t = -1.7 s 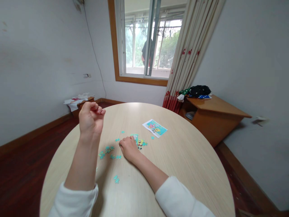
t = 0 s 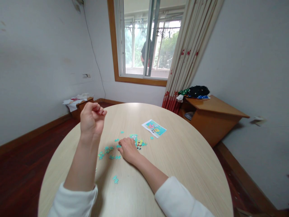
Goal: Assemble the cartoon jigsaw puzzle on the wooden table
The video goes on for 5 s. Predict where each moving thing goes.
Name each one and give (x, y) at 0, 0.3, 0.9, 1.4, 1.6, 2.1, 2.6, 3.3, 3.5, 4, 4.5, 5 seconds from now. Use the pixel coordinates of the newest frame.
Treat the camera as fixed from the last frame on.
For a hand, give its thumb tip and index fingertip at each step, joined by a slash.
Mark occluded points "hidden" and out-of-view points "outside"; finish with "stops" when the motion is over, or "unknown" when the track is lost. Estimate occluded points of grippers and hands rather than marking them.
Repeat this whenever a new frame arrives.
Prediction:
turquoise jigsaw piece: (119, 146) (119, 147) (127, 134) (135, 120) (139, 116) (137, 115) (138, 113) (140, 115) (140, 116) (139, 116) (135, 112) (136, 112)
left hand: (100, 101)/(92, 110) (100, 100)/(93, 110) (100, 100)/(92, 110) (122, 112)/(121, 113) (134, 118)/(134, 117) (136, 115)/(135, 116) (135, 113)/(135, 114) (138, 117)/(137, 118) (139, 118)/(138, 112) (140, 120)/(141, 112) (137, 116)/(135, 108) (138, 113)/(136, 109)
right hand: (118, 148)/(119, 145) (118, 148)/(120, 146) (117, 149)/(114, 146) (136, 117)/(137, 118) (140, 113)/(141, 116) (139, 114)/(139, 116) (141, 112)/(139, 111) (142, 113)/(141, 112) (142, 113)/(140, 112) (139, 112)/(140, 110) (136, 114)/(138, 109) (137, 113)/(136, 110)

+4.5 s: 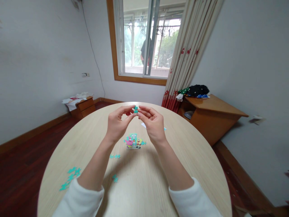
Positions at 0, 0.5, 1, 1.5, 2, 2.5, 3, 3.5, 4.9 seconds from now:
left hand: (137, 114)/(136, 106) (138, 111)/(137, 107) (134, 111)/(136, 111) (134, 113)/(136, 113) (133, 113)/(138, 114) (135, 115)/(138, 114) (135, 115)/(138, 116) (134, 115)/(136, 116) (142, 116)/(139, 109)
right hand: (136, 112)/(138, 107) (137, 111)/(137, 108) (139, 111)/(134, 108) (139, 113)/(134, 111) (139, 115)/(134, 113) (138, 116)/(134, 113) (140, 114)/(135, 114) (139, 117)/(134, 113) (141, 111)/(139, 110)

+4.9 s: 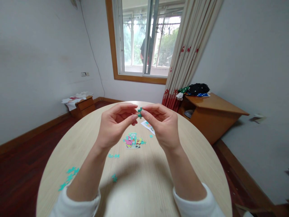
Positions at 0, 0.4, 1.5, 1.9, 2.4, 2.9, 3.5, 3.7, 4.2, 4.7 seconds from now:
turquoise jigsaw piece: (140, 113) (140, 113) (136, 110) (135, 112) (135, 111) (131, 120) (124, 138) (124, 135) (126, 129) (126, 129)
left hand: (141, 116)/(138, 109) (142, 118)/(141, 109) (137, 113)/(136, 107) (137, 115)/(136, 109) (136, 116)/(134, 108) (132, 122)/(131, 120) (123, 141)/(124, 140) (123, 138)/(125, 137) (124, 131)/(127, 130) (124, 130)/(127, 130)
right hand: (140, 110)/(139, 109) (140, 109)/(139, 109) (135, 113)/(134, 106) (135, 114)/(135, 109) (135, 114)/(133, 107) (132, 122)/(130, 118) (137, 130)/(138, 130) (149, 124)/(149, 127) (157, 131)/(164, 127) (163, 125)/(162, 123)

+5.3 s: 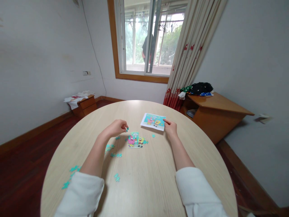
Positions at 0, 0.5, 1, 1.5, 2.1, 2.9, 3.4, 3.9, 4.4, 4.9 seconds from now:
turquoise jigsaw piece: (127, 129) (125, 137) (126, 141) (127, 142) stops
left hand: (125, 131)/(127, 130) (122, 140)/(124, 138) (124, 145)/(125, 141) (125, 145)/(125, 141) (125, 145)/(125, 143) (124, 145)/(125, 142) (125, 142)/(124, 141) (125, 143)/(125, 141) (113, 130)/(115, 133) (110, 130)/(113, 132)

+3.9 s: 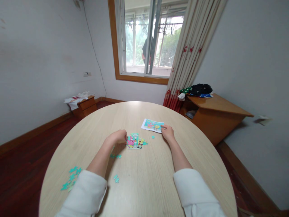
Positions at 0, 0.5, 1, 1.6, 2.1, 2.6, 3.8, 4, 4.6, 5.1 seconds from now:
turquoise jigsaw piece: (118, 139) (118, 139) (118, 139) (119, 139) (119, 137) (120, 112) (115, 100) (116, 103) (135, 113) (142, 117)
left hand: (125, 144)/(125, 142) (113, 131)/(114, 134) (110, 131)/(113, 133) (115, 141)/(117, 139) (115, 141)/(117, 140) (122, 111)/(121, 113) (114, 100)/(112, 104) (115, 102)/(111, 107) (137, 113)/(135, 106) (146, 123)/(144, 110)
right hand: (162, 128)/(160, 126) (162, 128)/(160, 126) (162, 128)/(160, 126) (163, 128)/(160, 126) (163, 128)/(160, 126) (163, 129)/(160, 126) (163, 128)/(160, 126) (164, 128)/(162, 125) (152, 110)/(148, 107) (143, 114)/(142, 116)

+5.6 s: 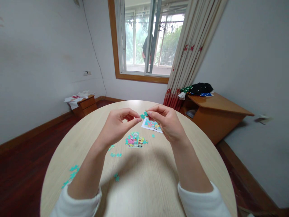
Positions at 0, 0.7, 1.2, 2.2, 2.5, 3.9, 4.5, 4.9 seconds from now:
turquoise jigsaw piece: (144, 115) (146, 134) (146, 137) (146, 138) (146, 138) (150, 115) (152, 112) (156, 106)
left hand: (145, 119)/(142, 121) (138, 139)/(138, 137) (140, 153)/(141, 146) (142, 154)/(142, 148) stops
right hand: (145, 111)/(145, 114) (146, 132)/(145, 134) (148, 137)/(147, 138) (148, 137)/(147, 138) (147, 137)/(147, 138) (152, 113)/(151, 115) (154, 110)/(153, 111) (158, 106)/(158, 106)

